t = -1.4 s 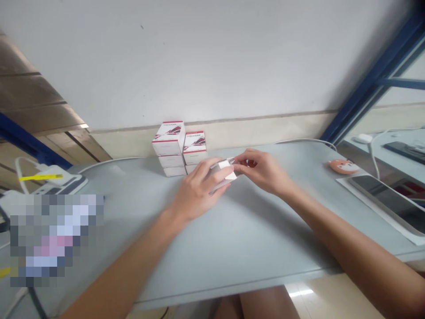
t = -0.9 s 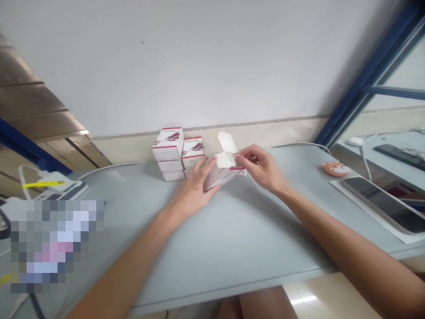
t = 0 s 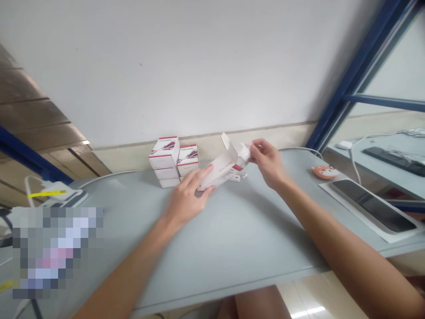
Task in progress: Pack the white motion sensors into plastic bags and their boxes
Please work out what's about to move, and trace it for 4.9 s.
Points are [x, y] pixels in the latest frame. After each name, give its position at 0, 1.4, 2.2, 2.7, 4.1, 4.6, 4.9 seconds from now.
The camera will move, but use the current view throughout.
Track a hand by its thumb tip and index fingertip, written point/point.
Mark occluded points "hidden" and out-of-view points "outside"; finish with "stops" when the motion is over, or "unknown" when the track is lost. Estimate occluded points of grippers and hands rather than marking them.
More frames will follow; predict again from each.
white and red cardboard box: [218, 169] [225, 164] stops
white motion sensor: [242, 154] [218, 180] [211, 195] [207, 194] [222, 200] stops
clear plastic bag: [243, 152] [218, 173] [253, 162] [249, 169] stops
left hand: [210, 186]/[212, 167] [208, 181]/[216, 182] [206, 189]/[219, 185] [201, 189]/[215, 183] [213, 188]/[229, 198] stops
right hand: [250, 143]/[252, 148] [233, 160]/[234, 164] [273, 151]/[271, 148] [255, 156]/[250, 150] [284, 132]/[284, 135] [283, 135]/[281, 133] [284, 134]/[286, 135]

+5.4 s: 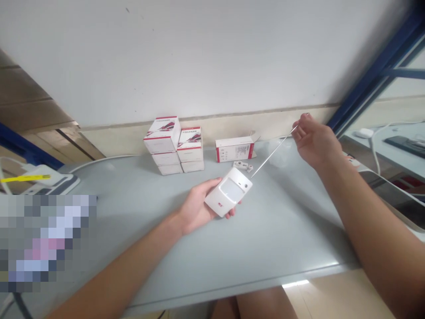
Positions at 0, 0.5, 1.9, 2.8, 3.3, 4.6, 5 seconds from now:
white motion sensor: [228, 192] [228, 192] [229, 193] [220, 186] [215, 184] [219, 182] [228, 189]
clear plastic bag: [278, 154] [278, 154] [278, 154] [278, 154] [278, 154] [280, 148] [245, 148]
left hand: [222, 179]/[237, 189] [222, 179]/[238, 189] [222, 181]/[239, 190] [210, 183]/[222, 180] [206, 177]/[219, 175] [214, 176]/[220, 175] [217, 183]/[236, 178]
right hand: [301, 117]/[306, 118] [300, 126]/[303, 114] [303, 124]/[309, 114] [250, 143]/[255, 150] [234, 158]/[236, 172] [279, 142]/[283, 143] [242, 161]/[254, 169]

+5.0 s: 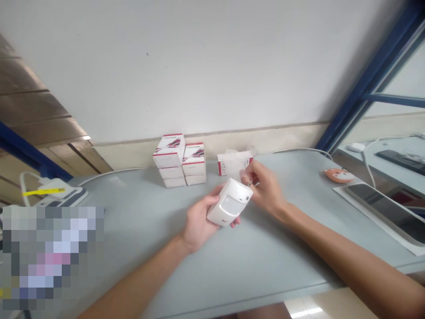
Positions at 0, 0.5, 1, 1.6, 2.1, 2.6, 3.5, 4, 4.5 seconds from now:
white motion sensor: [230, 202] [228, 201] [224, 198] [225, 198] [222, 190] [222, 196] [218, 194] [213, 190] [224, 184]
clear plastic bag: [244, 166] [242, 159] [245, 164] [247, 165] [243, 167] [241, 163] [236, 160] [227, 163] [228, 166]
left hand: [220, 196]/[237, 192] [220, 195]/[231, 181] [216, 193]/[226, 182] [221, 196]/[227, 187] [219, 193]/[220, 179] [225, 200]/[226, 185] [212, 188]/[214, 178] [207, 183]/[212, 175] [216, 185]/[216, 178]
right hand: [242, 175]/[253, 182] [240, 173]/[253, 186] [245, 172]/[257, 185] [249, 167]/[261, 181] [238, 178]/[253, 190] [235, 180]/[248, 194] [232, 187]/[243, 198] [230, 179]/[233, 198] [231, 180]/[225, 184]

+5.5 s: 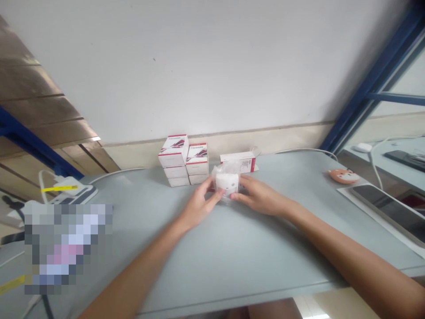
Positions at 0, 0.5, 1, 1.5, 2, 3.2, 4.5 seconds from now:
white motion sensor: [227, 183] [227, 185] [227, 189] [211, 178] [212, 179] [219, 176] [224, 186]
clear plastic bag: [227, 179] [227, 185] [227, 188] [212, 178] [213, 179] [221, 176] [226, 185]
left hand: [225, 190]/[225, 180] [225, 190]/[226, 184] [232, 197]/[227, 189] [207, 172]/[213, 170] [209, 174]/[216, 171] [222, 188]/[212, 167] [229, 198]/[224, 182]
right hand: [231, 196]/[228, 189] [230, 203]/[226, 191] [230, 208]/[225, 198] [230, 190]/[233, 193] [229, 193]/[226, 188] [238, 176]/[240, 173] [242, 181]/[240, 174]

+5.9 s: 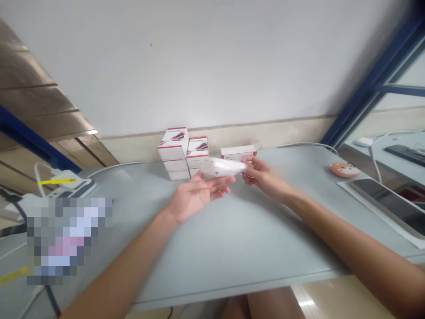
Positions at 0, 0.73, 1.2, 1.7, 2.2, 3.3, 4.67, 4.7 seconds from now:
white and red cardboard box: [238, 154] [238, 154] [238, 154] [242, 155] [246, 156] [231, 188] [222, 182] [222, 182]
white motion sensor: [222, 168] [216, 180] [216, 191] [259, 137] [274, 133] [234, 169] [222, 171] [222, 171]
clear plastic bag: [224, 168] [218, 180] [216, 191] [260, 134] [275, 131] [234, 169] [222, 171] [222, 171]
left hand: [214, 181]/[223, 173] [206, 165]/[216, 179] [210, 167]/[217, 180] [231, 129]/[243, 140] [247, 156]/[243, 140] [234, 194]/[215, 160] [225, 186]/[203, 157] [226, 187]/[204, 157]
right hand: [241, 166]/[243, 166] [239, 183]/[231, 178] [227, 208]/[222, 171] [253, 161]/[256, 131] [271, 144]/[276, 125] [249, 172]/[236, 163] [253, 170]/[249, 164] [255, 168]/[249, 163]

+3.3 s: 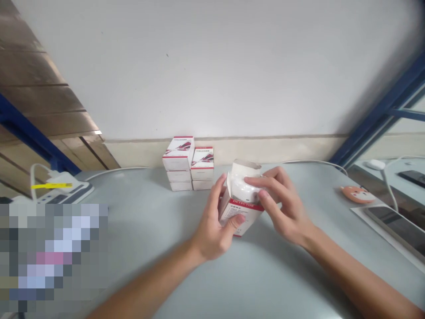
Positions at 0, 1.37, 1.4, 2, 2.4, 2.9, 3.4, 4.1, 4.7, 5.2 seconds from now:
white and red cardboard box: [240, 211] [231, 203] [231, 203] [233, 205] [232, 208] [227, 204] [232, 204] stops
white motion sensor: [244, 189] [231, 189] [231, 189] [234, 191] hidden hidden hidden hidden hidden hidden
clear plastic bag: [244, 189] [231, 189] [231, 189] [234, 191] hidden hidden hidden hidden hidden hidden
left hand: [242, 216]/[224, 176] [234, 207]/[212, 172] [234, 207]/[212, 173] [235, 210]/[213, 176] [240, 212]/[214, 180] [235, 208]/[210, 178] [238, 210]/[213, 181] [237, 207]/[211, 178] [236, 206]/[212, 178] [238, 207]/[215, 179]
right hand: [262, 194]/[248, 182] [260, 186]/[255, 179] [262, 185]/[256, 177] [253, 189]/[249, 188] [237, 189]/[235, 183] [249, 183]/[236, 177] [253, 177]/[251, 174] [247, 185]/[248, 180] [247, 194]/[241, 193] [248, 193]/[240, 194]

